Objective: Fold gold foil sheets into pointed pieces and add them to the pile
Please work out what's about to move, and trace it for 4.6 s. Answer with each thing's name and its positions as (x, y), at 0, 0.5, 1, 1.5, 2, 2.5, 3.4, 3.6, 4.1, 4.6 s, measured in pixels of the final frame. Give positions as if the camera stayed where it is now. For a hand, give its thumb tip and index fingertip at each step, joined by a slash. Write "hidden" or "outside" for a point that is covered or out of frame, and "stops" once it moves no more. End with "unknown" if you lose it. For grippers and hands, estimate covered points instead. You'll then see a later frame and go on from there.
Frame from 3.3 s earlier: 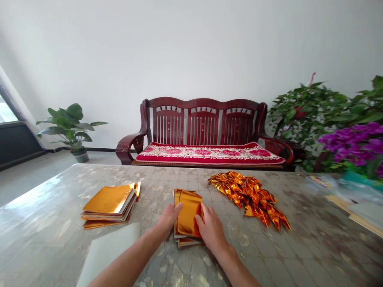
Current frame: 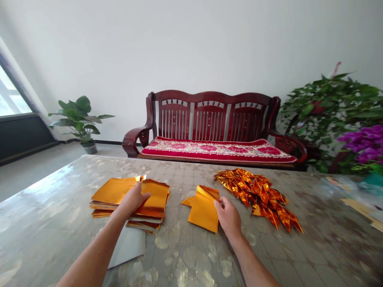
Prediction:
gold foil sheet with white back: (204, 210) (216, 200) (215, 196) (203, 192) stops
folded gold foil piece: (187, 202) (187, 202) (189, 196) (195, 204) (198, 207) (196, 207) (195, 207) (195, 207) (195, 206) (193, 210)
left hand: (148, 193)/(145, 185) (187, 207)/(194, 194) (183, 201)/(184, 203) (188, 208)/(191, 212) (191, 212)/(191, 208) (191, 210)/(190, 211) (193, 210)/(193, 213) stops
right hand: (216, 200)/(217, 203) (228, 195)/(227, 199) (227, 196)/(226, 194) (207, 204)/(209, 194) (202, 207)/(205, 197) (199, 209)/(203, 204) (198, 210)/(196, 207) (198, 210)/(195, 209) (199, 208)/(197, 210) (196, 210)/(195, 205)

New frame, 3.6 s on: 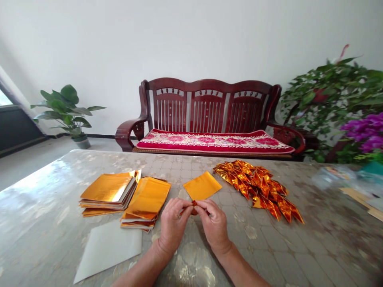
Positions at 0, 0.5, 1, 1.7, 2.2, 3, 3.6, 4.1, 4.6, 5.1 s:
folded gold foil piece: (194, 207) (195, 207) (193, 211) (193, 209) (193, 211) (193, 219) (196, 214) (194, 208) stops
left hand: (192, 206)/(192, 209) (191, 205)/(192, 208) (192, 204)/(192, 206) (189, 204)/(190, 207) (191, 204)/(191, 208) (185, 200)/(183, 196) (191, 220)/(194, 205) (198, 215)/(198, 205) (191, 203)/(196, 205) (192, 205)/(195, 208)
right hand: (197, 206)/(194, 204) (199, 203)/(196, 206) (196, 205)/(194, 200) (194, 209)/(195, 199) (200, 206)/(197, 203) (203, 221)/(189, 214) (199, 212)/(198, 213) (197, 208)/(199, 210) (197, 204)/(199, 209) (197, 205)/(196, 207)

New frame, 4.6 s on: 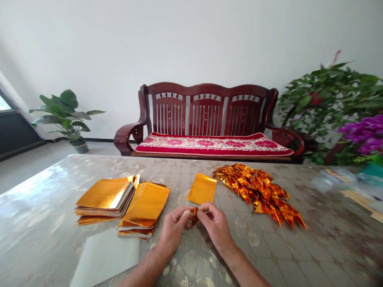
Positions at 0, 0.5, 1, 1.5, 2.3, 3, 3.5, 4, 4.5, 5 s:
left hand: (191, 209)/(196, 211) (192, 211)/(195, 214) (189, 209)/(190, 216) (181, 203)/(182, 202) (184, 203)/(183, 205) (183, 210)/(188, 210) (188, 216)/(192, 218) stops
right hand: (197, 210)/(199, 216) (196, 211)/(196, 213) (198, 212)/(194, 209) (206, 208)/(203, 198) (206, 209)/(201, 206) (204, 216)/(199, 214) (202, 217)/(196, 219) (199, 219)/(194, 221) (199, 218)/(194, 219) (199, 217)/(193, 217)

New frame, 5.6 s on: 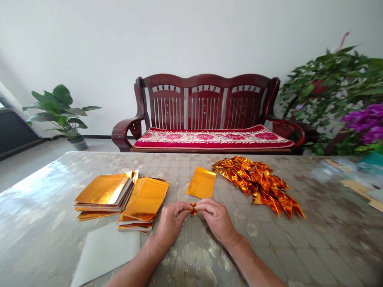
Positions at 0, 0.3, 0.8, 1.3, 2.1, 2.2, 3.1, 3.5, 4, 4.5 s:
folded gold foil piece: (193, 209) (194, 210) (193, 204) (192, 205) (193, 202) (192, 202) (194, 201) (193, 202) (193, 205) (194, 200)
right hand: (199, 208)/(193, 210) (199, 207)/(194, 211) (205, 207)/(195, 208) (204, 207)/(195, 209) (204, 203)/(195, 202) (205, 203)/(195, 200) (205, 202)/(200, 200) (204, 204)/(197, 204) (206, 206)/(196, 207) (207, 202)/(198, 201)

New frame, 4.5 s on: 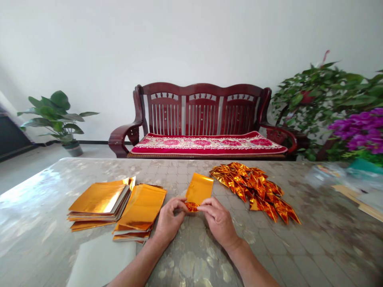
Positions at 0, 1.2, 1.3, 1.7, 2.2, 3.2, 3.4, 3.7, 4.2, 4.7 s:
gold foil sheet with white back: (199, 189) (199, 189) (199, 189) (199, 189) (199, 189) (187, 201) (182, 207) (191, 215) (193, 201) (195, 202)
folded gold foil piece: (191, 206) (273, 197) (272, 197) hidden hidden hidden hidden hidden hidden hidden
left hand: (182, 212)/(187, 211) (177, 214)/(183, 211) (177, 214)/(183, 211) (178, 217)/(187, 219) (163, 202)/(172, 202) (178, 196)/(175, 189) (178, 198)/(180, 193) (183, 205)/(189, 201) (176, 208)/(188, 199) (189, 215)/(191, 216)
right hand: (205, 209)/(195, 208) (282, 197)/(279, 192) (279, 197)/(277, 192) (254, 190)/(249, 185) (198, 203)/(195, 203) (196, 218)/(190, 221) (201, 219)/(189, 220) (205, 206)/(205, 191) (213, 214)/(197, 207) (206, 216)/(204, 213)

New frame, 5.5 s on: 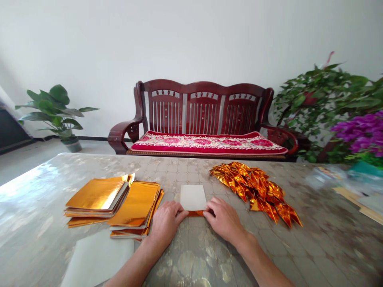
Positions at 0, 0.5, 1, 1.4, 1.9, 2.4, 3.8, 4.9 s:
gold foil sheet with white back: (193, 201) (193, 200) (193, 200) (192, 201) (193, 201) (192, 200) (195, 202) (198, 216)
left hand: (186, 211)/(181, 216) (186, 210)/(181, 216) (185, 211)/(179, 216) (186, 212)/(178, 217) (185, 211)/(179, 211) (189, 225)/(193, 219) (181, 226)/(184, 225) (194, 218)/(197, 200)
right hand: (206, 212)/(208, 215) (205, 208)/(208, 213) (205, 210)/(208, 214) (205, 211)/(208, 214) (205, 210)/(208, 213) (203, 210)/(201, 211) (211, 213)/(211, 210) (206, 215)/(200, 202)

